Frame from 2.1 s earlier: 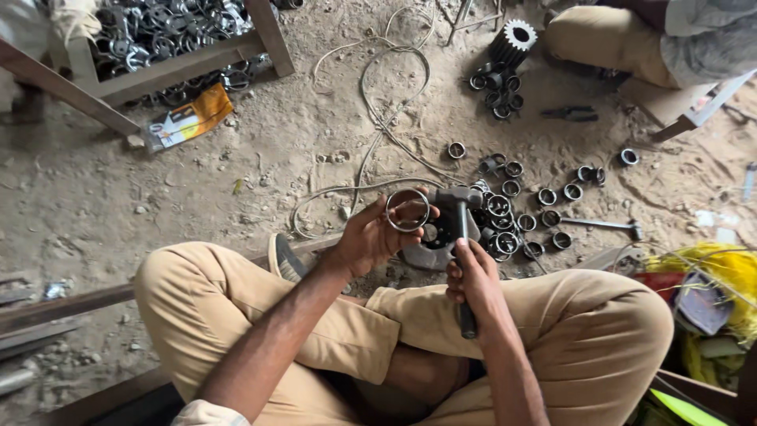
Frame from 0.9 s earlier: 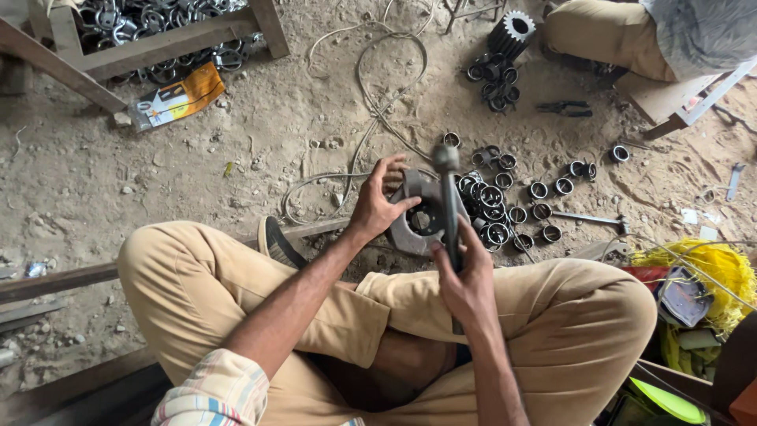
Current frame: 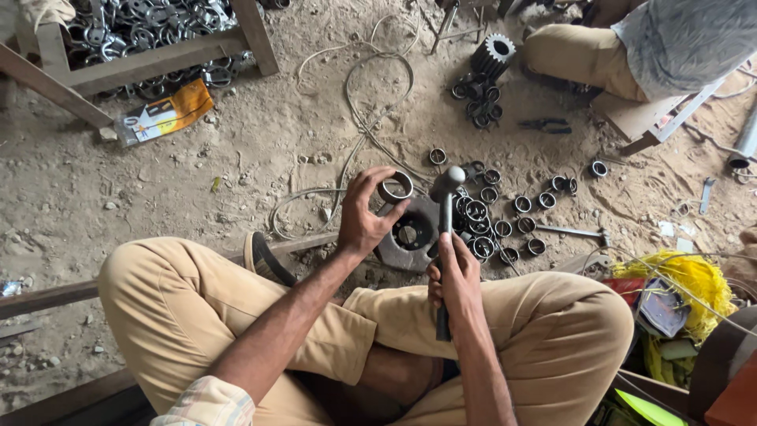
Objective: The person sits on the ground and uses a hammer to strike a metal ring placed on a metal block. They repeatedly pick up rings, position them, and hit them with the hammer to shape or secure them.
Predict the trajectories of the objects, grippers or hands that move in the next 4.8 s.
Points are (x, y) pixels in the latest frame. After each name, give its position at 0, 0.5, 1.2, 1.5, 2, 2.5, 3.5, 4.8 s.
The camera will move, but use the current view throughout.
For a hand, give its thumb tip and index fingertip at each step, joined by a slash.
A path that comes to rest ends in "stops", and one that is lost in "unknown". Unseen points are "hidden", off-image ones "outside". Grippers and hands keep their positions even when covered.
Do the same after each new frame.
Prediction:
ball-peen hammer: (446, 227) (446, 228) (443, 225) (433, 222) (426, 227) (427, 220) (468, 231) (443, 222)
steel ring: (395, 187) (397, 187) (399, 187) (400, 195) (399, 199) (404, 200) (324, 189) (358, 211)
left hand: (408, 200)/(391, 170) (408, 204)/(390, 169) (411, 205)/(389, 167) (407, 211)/(394, 178) (409, 214)/(395, 181) (409, 219)/(398, 183) (331, 178)/(325, 185) (336, 198)/(366, 212)
right hand: (443, 236)/(434, 241) (438, 239)/(433, 237) (440, 240)/(437, 226) (435, 242)/(432, 221) (427, 246)/(415, 257) (432, 241)/(413, 253) (476, 232)/(451, 240) (447, 240)/(429, 252)

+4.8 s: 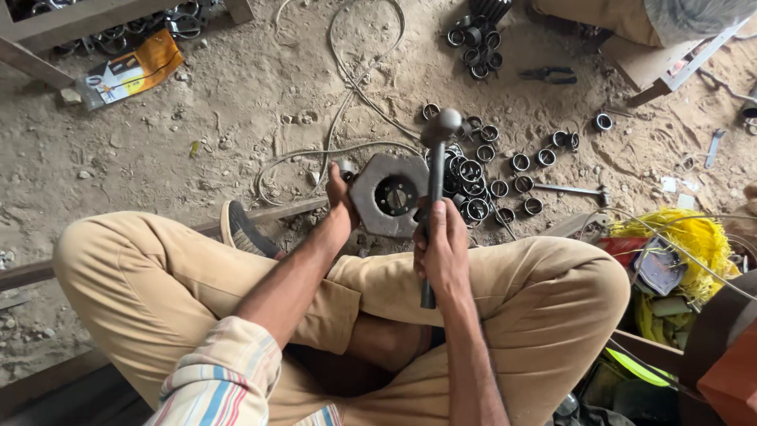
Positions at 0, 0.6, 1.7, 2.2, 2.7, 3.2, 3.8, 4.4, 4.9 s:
ball-peen hammer: (435, 185) (399, 197) (421, 200) (429, 200) (421, 179) (404, 182) (395, 187) (404, 182) (399, 185)
steel ring: (348, 174) (319, 172) (383, 145) (373, 148) (387, 155) (383, 161) (376, 164) (386, 162) (383, 159)
left hand: (324, 161)/(356, 175) (315, 148)/(313, 168) (393, 169)/(375, 124) (390, 162)/(375, 132) (394, 170)/(371, 130) (391, 176)/(366, 133) (385, 181)/(358, 129) (392, 183)/(365, 127) (393, 175)/(361, 124)
right hand: (439, 205)/(421, 217) (398, 212)/(391, 226) (425, 199)/(403, 208) (422, 206)/(427, 186) (414, 217)/(430, 175) (401, 229)/(410, 186) (395, 228)/(404, 187) (400, 222)/(409, 180) (401, 225)/(409, 181)

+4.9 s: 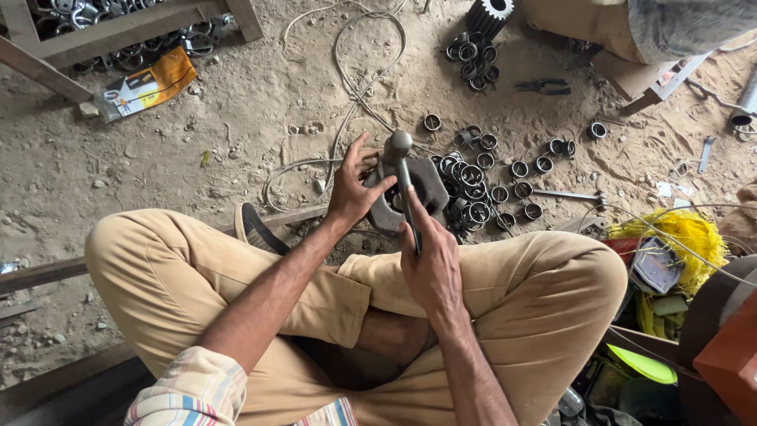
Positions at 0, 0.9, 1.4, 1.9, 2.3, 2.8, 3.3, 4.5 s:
ball-peen hammer: (405, 187) (394, 189) (395, 187) (399, 188) (411, 185) (420, 183) (411, 184) (402, 187)
left hand: (397, 181)/(366, 132) (386, 191)/(374, 154) (385, 193)/(372, 150) (392, 190)/(379, 154) (400, 187)/(384, 152) (400, 191)/(391, 153) (392, 193)/(385, 157) (391, 187)/(381, 152)

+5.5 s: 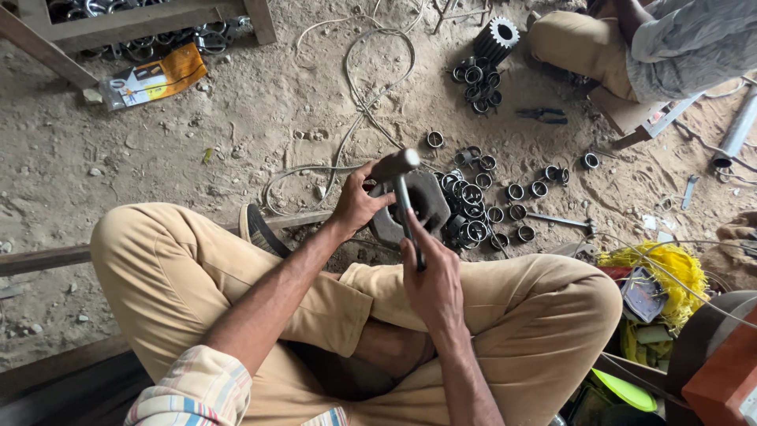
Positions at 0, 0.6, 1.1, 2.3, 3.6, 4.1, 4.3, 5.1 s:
ball-peen hammer: (403, 204) (404, 202) (394, 201) (420, 199) (396, 202) (405, 200) (435, 204) (434, 211)
steel ring: (383, 180) (379, 183) (372, 184) (394, 178) (375, 187) (383, 188) (373, 173) (351, 176)
left hand: (404, 196)/(396, 159) (389, 202)/(382, 168) (382, 201)/(376, 164) (405, 199)/(390, 162) (391, 203)/(378, 166) (400, 204)/(387, 164) (391, 185)/(374, 160) (348, 149)/(367, 163)
right hand: (406, 242)/(412, 207) (399, 243)/(409, 206) (394, 245)/(401, 209) (419, 238)/(428, 201) (396, 244)/(403, 209) (408, 240)/(417, 203) (427, 233)/(446, 199) (422, 228)/(444, 203)

